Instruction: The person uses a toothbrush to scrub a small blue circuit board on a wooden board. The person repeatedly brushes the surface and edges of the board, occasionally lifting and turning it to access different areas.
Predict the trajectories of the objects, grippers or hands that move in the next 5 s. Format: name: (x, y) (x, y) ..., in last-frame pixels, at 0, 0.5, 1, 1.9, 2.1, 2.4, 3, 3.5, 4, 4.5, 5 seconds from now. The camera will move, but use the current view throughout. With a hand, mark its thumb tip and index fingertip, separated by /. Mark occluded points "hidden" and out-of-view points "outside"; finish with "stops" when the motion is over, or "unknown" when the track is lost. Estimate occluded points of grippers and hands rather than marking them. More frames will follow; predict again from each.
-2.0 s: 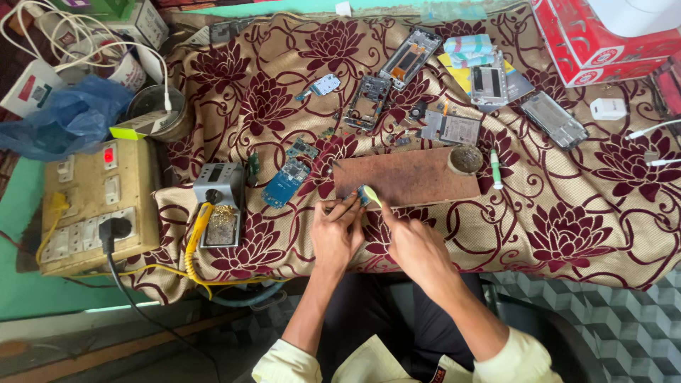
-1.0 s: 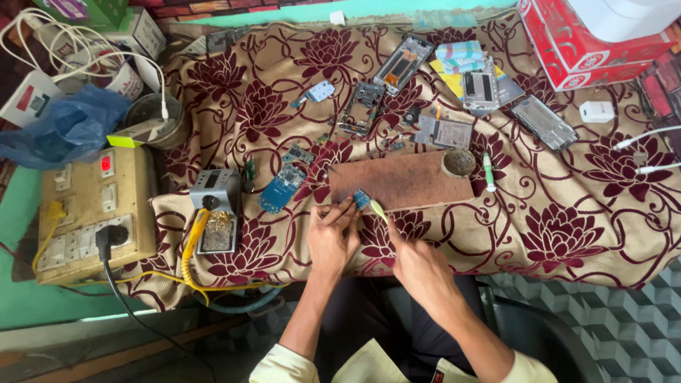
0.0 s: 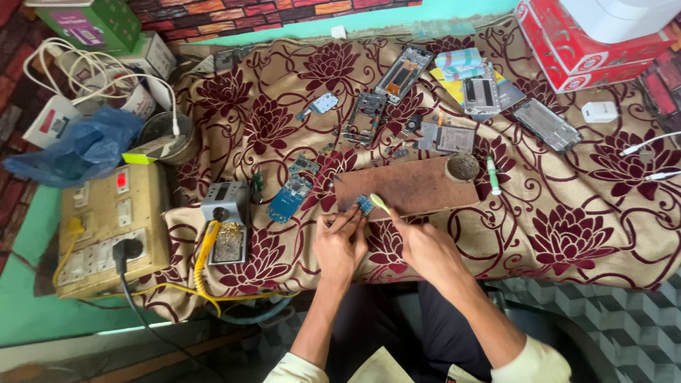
yellow-green toothbrush: (387, 210) (383, 211) (380, 205) (385, 212) (368, 201) (387, 218) (386, 221) (387, 214) (384, 219) (381, 213) (371, 204)
right hand: (411, 242)/(397, 212) (404, 242)/(389, 209) (405, 237)/(389, 205) (406, 246)/(390, 210) (391, 234)/(376, 199) (410, 254)/(396, 219) (408, 258)/(394, 221) (413, 246)/(394, 213) (414, 257)/(392, 218) (408, 247)/(388, 211) (404, 236)/(383, 205)

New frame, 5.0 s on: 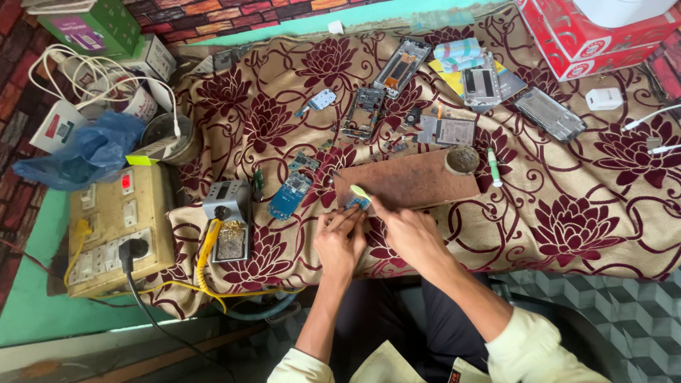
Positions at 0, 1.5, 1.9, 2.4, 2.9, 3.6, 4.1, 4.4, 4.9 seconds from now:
yellow-green toothbrush: (369, 199) (375, 195) (387, 211) (388, 208) (385, 217) (375, 205) (383, 217) (368, 204) (364, 200)
right hand: (403, 230)/(381, 200) (395, 230)/(383, 192) (411, 247)/(394, 211) (416, 245)/(396, 208) (412, 254)/(392, 215) (399, 243)/(383, 205) (409, 254)/(391, 216) (391, 236)/(374, 200) (387, 230)/(370, 194)

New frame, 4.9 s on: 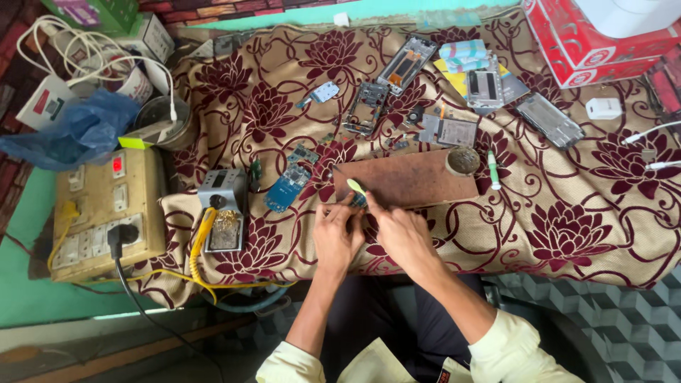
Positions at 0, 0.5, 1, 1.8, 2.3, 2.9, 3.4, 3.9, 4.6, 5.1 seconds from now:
yellow-green toothbrush: (365, 195) (372, 205) (378, 209) (366, 196) (362, 194) (369, 193) (371, 208) (378, 216) (362, 197) (367, 196)
left hand: (359, 213)/(357, 209) (362, 215)/(359, 206) (360, 215)/(359, 205) (359, 215)/(358, 207) (360, 215)/(358, 207) (359, 214)/(357, 207) (359, 214)/(351, 201) (356, 214)/(351, 203) (359, 216)/(335, 187) (364, 217)/(315, 185)
right hand: (387, 226)/(371, 189) (394, 243)/(380, 206) (401, 249)/(388, 209) (386, 232)/(373, 193) (384, 228)/(368, 191) (391, 228)/(375, 190) (395, 236)/(378, 207) (407, 252)/(386, 215) (385, 230)/(369, 196) (392, 231)/(377, 197)

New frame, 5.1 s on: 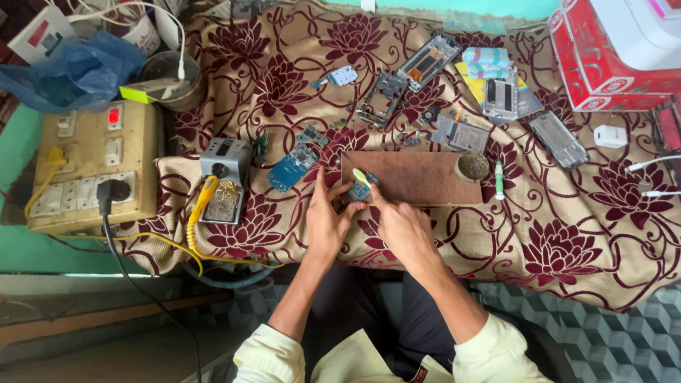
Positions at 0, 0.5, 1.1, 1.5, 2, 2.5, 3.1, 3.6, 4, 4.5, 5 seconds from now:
yellow-green toothbrush: (369, 185) (367, 188) (364, 188) (373, 201) (379, 209) (379, 210) (368, 201) (366, 189) stops
left hand: (365, 206)/(319, 167) (356, 202)/(325, 168) (357, 204)/(339, 174) (356, 202)/(340, 175) (357, 200)/(340, 176) (359, 201)/(342, 177) (363, 204)/(334, 172) (362, 204)/(338, 173) (363, 203)/(345, 175) stops
right hand: (390, 222)/(379, 187) (384, 224)/(373, 187) (384, 226)/(374, 188) (392, 236)/(382, 202) (401, 248)/(390, 211) (397, 244)/(387, 206) (382, 238)/(376, 198) (378, 229)/(376, 189) (380, 234)/(378, 192) (381, 229)/(378, 187) (379, 226)/(377, 186)

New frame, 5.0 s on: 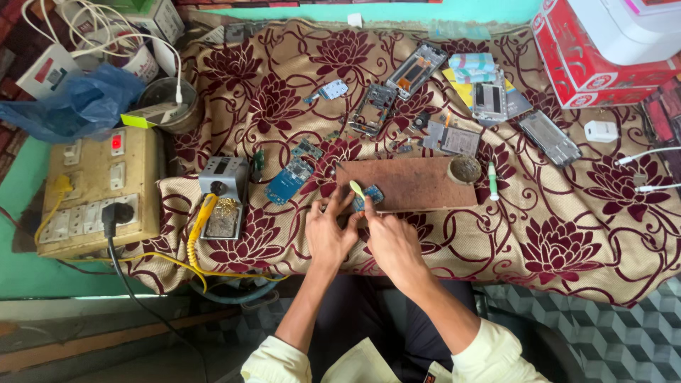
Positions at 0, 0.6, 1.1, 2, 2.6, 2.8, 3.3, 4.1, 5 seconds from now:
yellow-green toothbrush: (364, 198) (367, 199) (368, 203) (364, 192) (375, 199) (386, 211) (394, 211) (424, 213) (379, 222)
left hand: (361, 213)/(341, 186) (361, 211)/(342, 185) (361, 211)/(342, 186) (359, 210)/(345, 185) (358, 210)/(343, 186) (360, 212)/(351, 190) (362, 213)/(350, 193) (359, 214)/(367, 189) (357, 208)/(352, 199)
right hand: (377, 235)/(373, 196) (377, 241)/(374, 196) (385, 240)/(377, 200) (380, 231)/(374, 191) (386, 242)/(383, 197) (401, 255)/(393, 208) (407, 254)/(404, 209) (431, 236)/(425, 223) (395, 247)/(388, 248)

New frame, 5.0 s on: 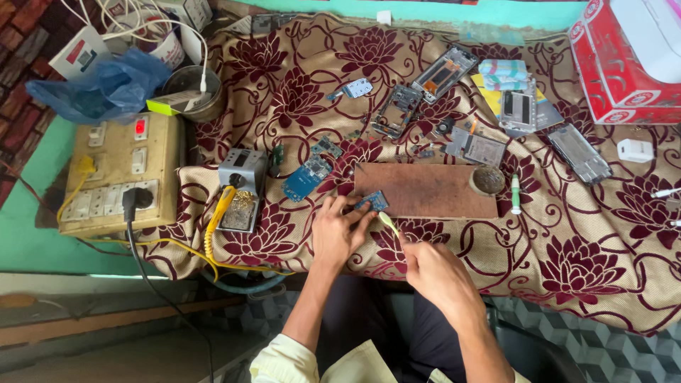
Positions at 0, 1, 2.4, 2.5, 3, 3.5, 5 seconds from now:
yellow-green toothbrush: (395, 230) (381, 209) (392, 214) (391, 212) (394, 216) (390, 216) (386, 222)
right hand: (409, 257)/(402, 256) (397, 242)/(390, 221) (406, 247)/(401, 223) (402, 243)/(398, 216) (409, 253)/(405, 227) (407, 252)/(400, 225) (401, 261)/(396, 226)

